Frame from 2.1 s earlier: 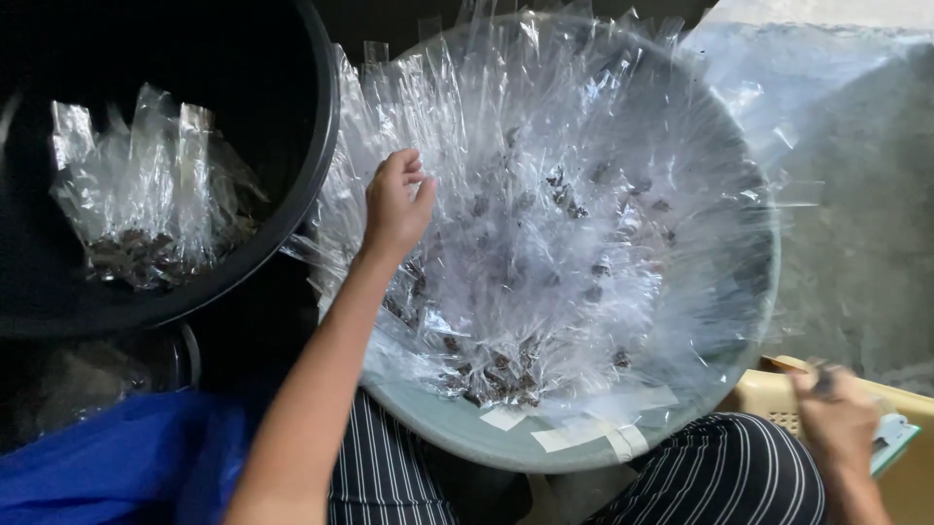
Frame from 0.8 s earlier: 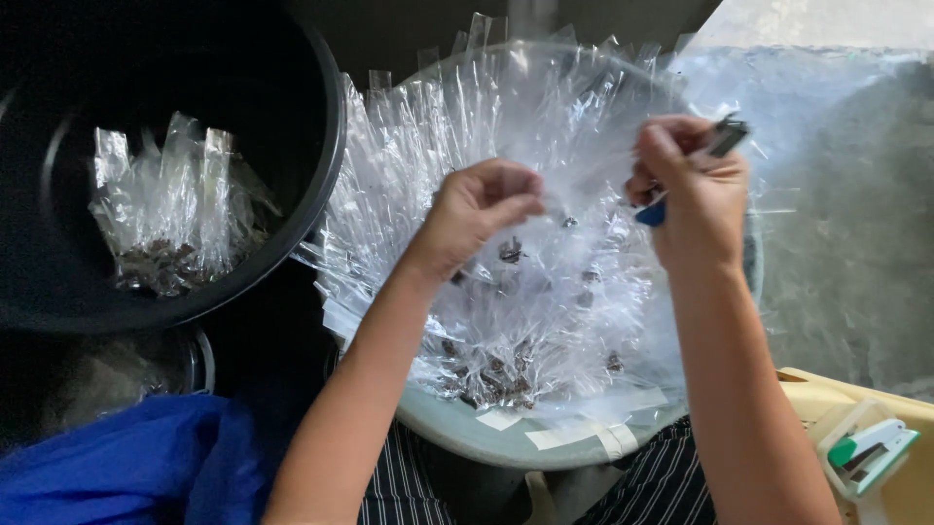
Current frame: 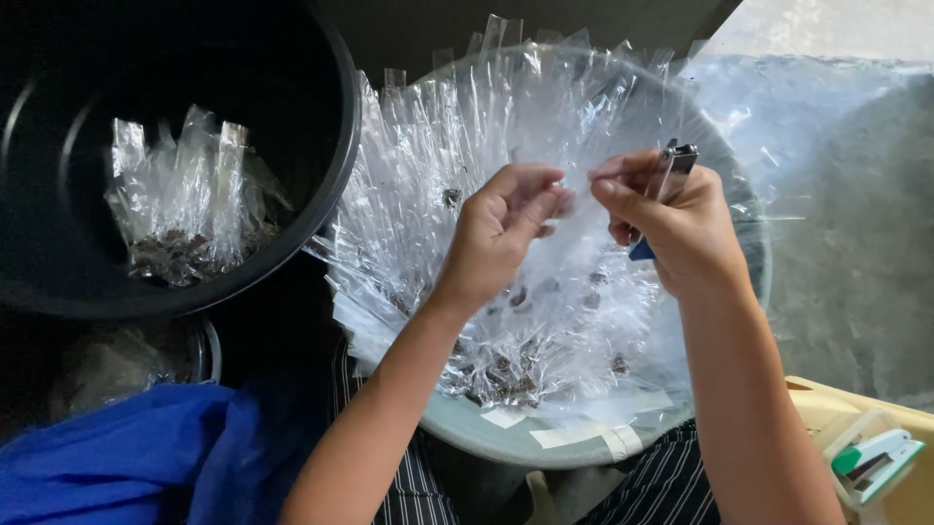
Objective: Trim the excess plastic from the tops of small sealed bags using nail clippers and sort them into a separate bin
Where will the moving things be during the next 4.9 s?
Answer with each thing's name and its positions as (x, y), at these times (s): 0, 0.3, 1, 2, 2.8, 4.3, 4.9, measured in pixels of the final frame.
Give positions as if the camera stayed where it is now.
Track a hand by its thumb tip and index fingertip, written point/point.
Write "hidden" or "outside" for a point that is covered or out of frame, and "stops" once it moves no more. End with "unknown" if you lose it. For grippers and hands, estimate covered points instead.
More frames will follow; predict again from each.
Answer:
blue and silver stapler: (665, 190) (682, 191) (792, 174) (661, 206) (610, 226) (666, 206) (657, 199)
bunch of clear plastic bags: (569, 226) (592, 235) (660, 176) (580, 236) (551, 227) hidden hidden
bunch of clear plastic bags: hidden hidden hidden hidden hidden (597, 232) (563, 223)
left hand: (555, 205)/(559, 177) (564, 239)/(581, 236) (528, 265)/(517, 231) (562, 232)/(568, 230) (550, 239)/(553, 267) (448, 282)/(433, 294) (506, 186)/(492, 177)
right hand: (596, 191)/(599, 192) (615, 201)/(600, 152) (694, 168)/(717, 165) (590, 219)/(597, 195) (588, 182)/(570, 175) (614, 211)/(619, 210) (586, 204)/(593, 183)

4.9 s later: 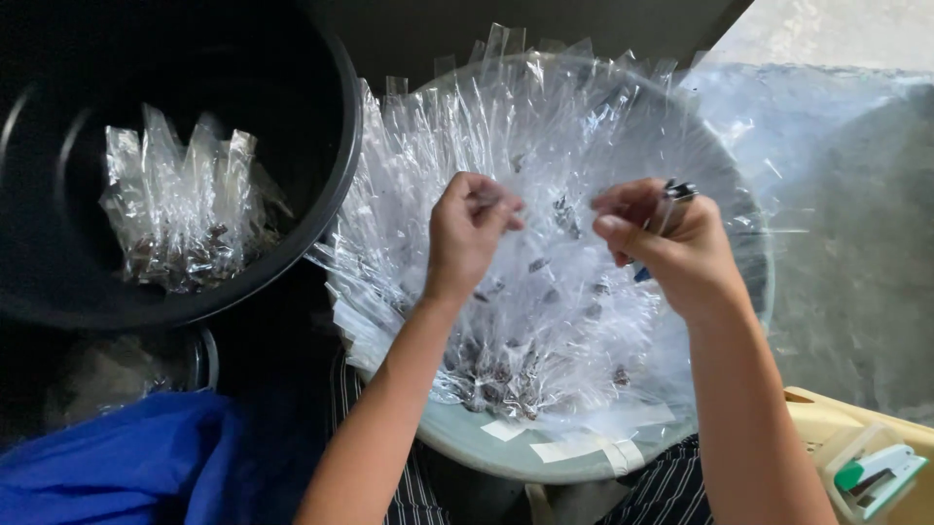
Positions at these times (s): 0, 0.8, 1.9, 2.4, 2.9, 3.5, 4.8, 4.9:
blue and silver stapler: (665, 219) (644, 221) (780, 205) (749, 206) (676, 214) (652, 224) (665, 214) (614, 228)
bunch of clear plastic bags: (569, 241) (565, 243) (667, 215) (643, 227) (580, 247) (567, 237) (228, 127) (114, 129)
left hand: (511, 201)/(497, 192) (559, 223)/(545, 211) (470, 254)/(463, 256) (459, 248)/(456, 246) (509, 200)/(513, 193) (563, 260)/(568, 225) (248, 201)/(252, 195) (152, 187)/(131, 176)
right hand: (593, 222)/(600, 200) (582, 234)/(585, 191) (696, 201)/(714, 191) (669, 204)/(693, 199) (608, 220)/(621, 225) (579, 226)/(590, 215) (628, 188)/(626, 199) (580, 231)/(583, 224)

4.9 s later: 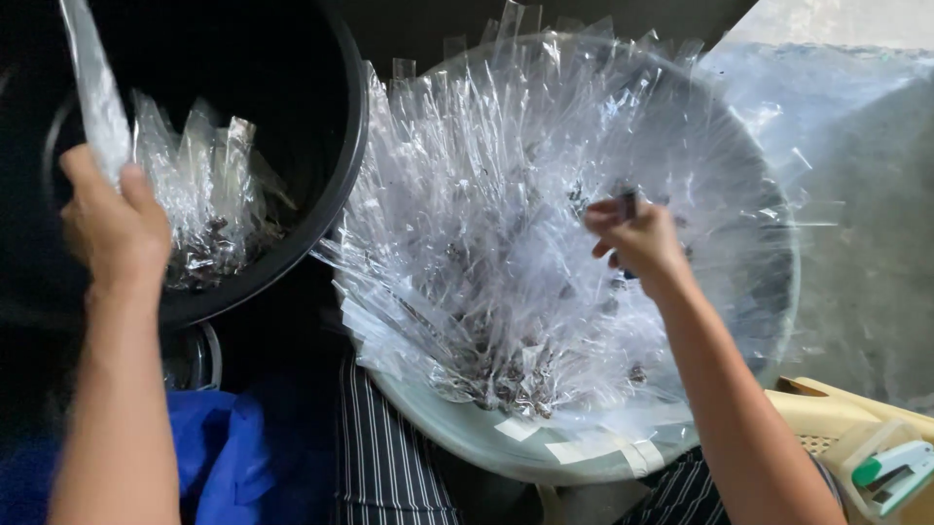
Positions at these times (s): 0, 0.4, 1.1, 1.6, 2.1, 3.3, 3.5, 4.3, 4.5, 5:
blue and silver stapler: (628, 216) (573, 254) (723, 195) (695, 198) (701, 200) (678, 215) (678, 210) (673, 205) (728, 193) (577, 244)
bunch of clear plastic bags: (102, 109) (186, 180) hidden hidden hidden hidden hidden hidden hidden hidden
bunch of clear plastic bags: hidden hidden (616, 215) (598, 222) (601, 244) (581, 255) (597, 256) (588, 304) (474, 252) (165, 183)
left hand: (144, 172)/(122, 161) (223, 176)/(197, 143) (530, 162)/(524, 162) (576, 201)/(574, 183) (601, 280)/(618, 265) (597, 240)/(604, 233) (602, 254)/(611, 271) (589, 323)/(592, 338) (439, 292)/(441, 301) (207, 236)/(180, 212)
right hand: (592, 218)/(595, 211) (544, 260)/(551, 259) (653, 187)/(659, 178) (622, 189)/(628, 178) (626, 203)/(635, 191) (602, 217)/(609, 203) (604, 213)/(617, 201) (663, 156)/(639, 213) (729, 145)/(705, 189) (546, 248)/(552, 242)

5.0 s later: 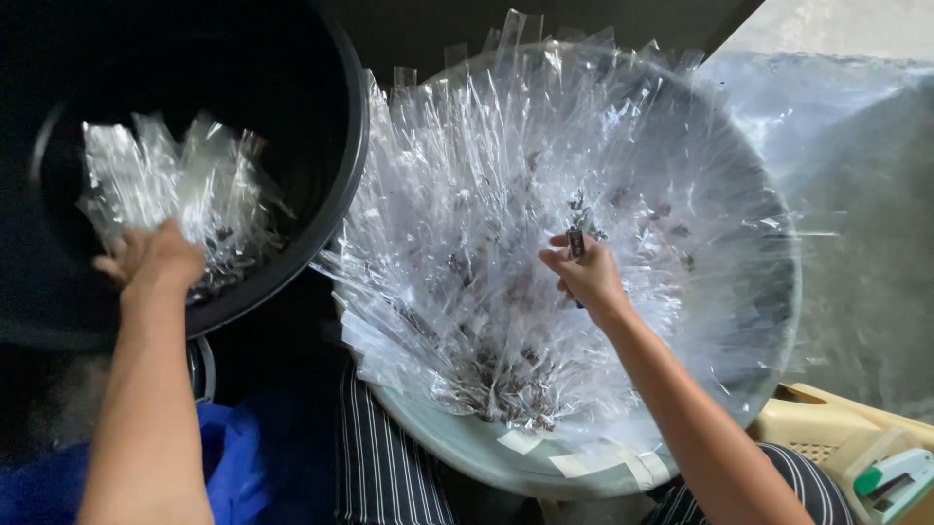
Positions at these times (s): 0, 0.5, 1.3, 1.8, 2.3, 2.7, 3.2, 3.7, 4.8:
blue and silver stapler: (576, 251) (545, 248) (686, 204) (695, 215) (673, 225) (802, 201) (795, 206) (764, 210) (637, 242)
bunch of clear plastic bags: hidden (516, 266) (599, 230) (603, 250) (594, 260) (650, 254) (666, 241) (649, 238) (572, 235)
left hand: (201, 243)/(173, 218) (488, 152)/(457, 144) (583, 216)/(593, 172) (588, 278)/(613, 224) (601, 248)/(617, 258) (554, 325)/(559, 328) (508, 259)/(513, 256) (509, 233)/(495, 207) (573, 248)/(575, 277)
right hand: (546, 255)/(552, 249) (519, 252)/(530, 242) (628, 187)/(627, 170) (636, 209)/(629, 184) (602, 216)/(607, 214) (722, 191)/(731, 189) (714, 191)/(719, 192) (689, 203)/(695, 202) (616, 198)/(598, 190)

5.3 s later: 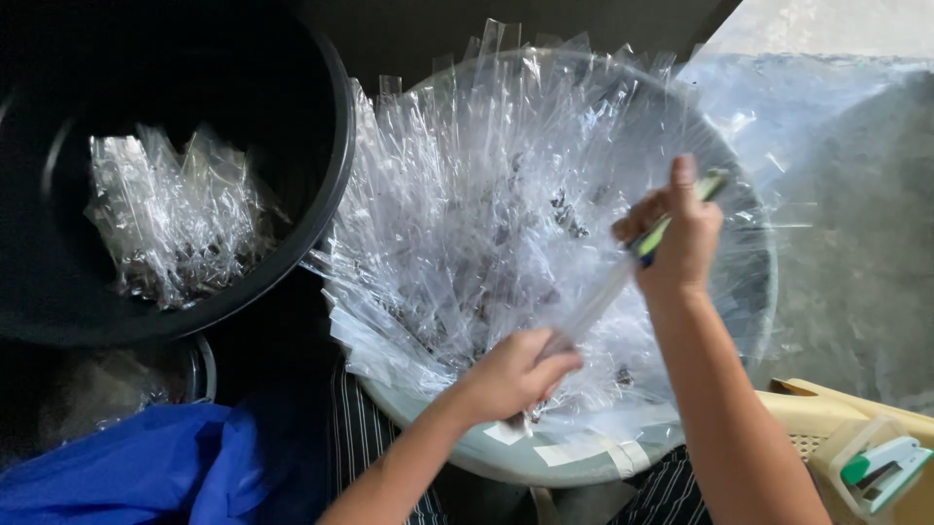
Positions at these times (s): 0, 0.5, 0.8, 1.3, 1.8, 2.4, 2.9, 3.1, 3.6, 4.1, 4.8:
blue and silver stapler: (676, 216) (568, 230) (529, 256) (654, 214) (656, 208) (654, 203) (728, 192) (810, 190) (613, 229) (644, 217) (622, 216)
bunch of clear plastic bags: (581, 321) (128, 130) (143, 184) hidden hidden hidden hidden hidden hidden hidden hidden
bunch of clear plastic bags: hidden hidden hidden (582, 228) (572, 215) (566, 232) (614, 269) (662, 249) (536, 264) (563, 250) (561, 307)
left hand: (574, 350)/(571, 361) (161, 180)/(123, 160) (212, 208)/(192, 181) (446, 211)/(439, 209) (551, 179)/(522, 153) (555, 200)/(539, 170) (592, 325)/(593, 326) (518, 337)/(503, 308) (502, 231)/(493, 216) (561, 263)/(577, 296) (572, 324)/(571, 343)
right hand: (687, 153)/(661, 215) (545, 237)/(547, 247) (518, 263)/(525, 265) (605, 208)/(606, 197) (594, 200)/(602, 162) (589, 206)/(596, 165) (647, 192)/(655, 189) (716, 185)/(728, 174) (560, 242)/(567, 215) (582, 204)/(595, 183) (603, 172)/(591, 223)

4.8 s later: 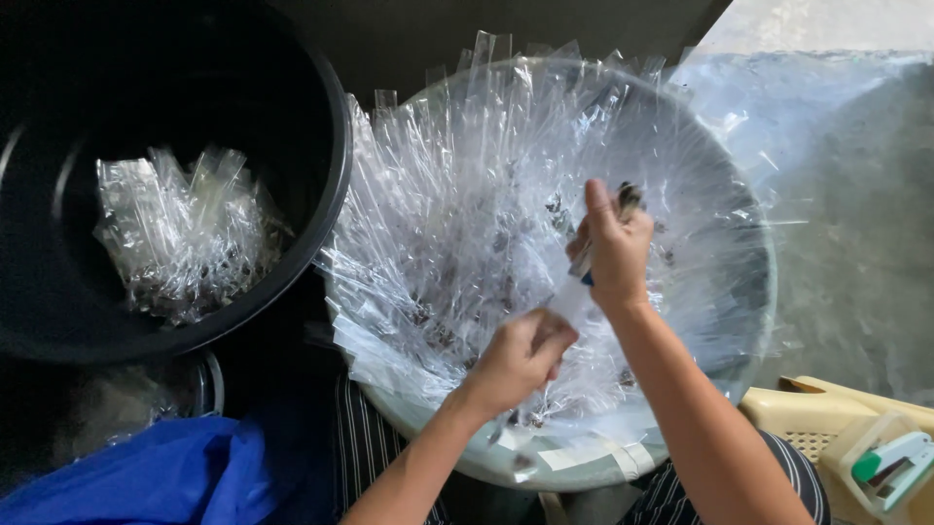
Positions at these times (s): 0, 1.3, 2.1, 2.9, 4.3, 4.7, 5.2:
blue and silver stapler: (616, 222) (647, 216) (644, 203) (641, 206) (670, 201) (627, 266) (698, 211)
bunch of clear plastic bags: hidden (579, 243) (556, 230) (550, 237) (524, 286) (161, 217) hidden
left hand: (571, 329)/(571, 349) (469, 220)/(454, 216) (554, 231)/(536, 205) (532, 229)/(532, 243) (464, 320)/(480, 316) (174, 263)/(142, 244) (479, 266)/(432, 241)
right hand: (596, 179)/(586, 229) (598, 211)/(606, 207) (578, 190)/(584, 175) (576, 210)/(580, 172) (681, 152)/(655, 201) (605, 288)/(604, 275) (639, 209)/(648, 206)

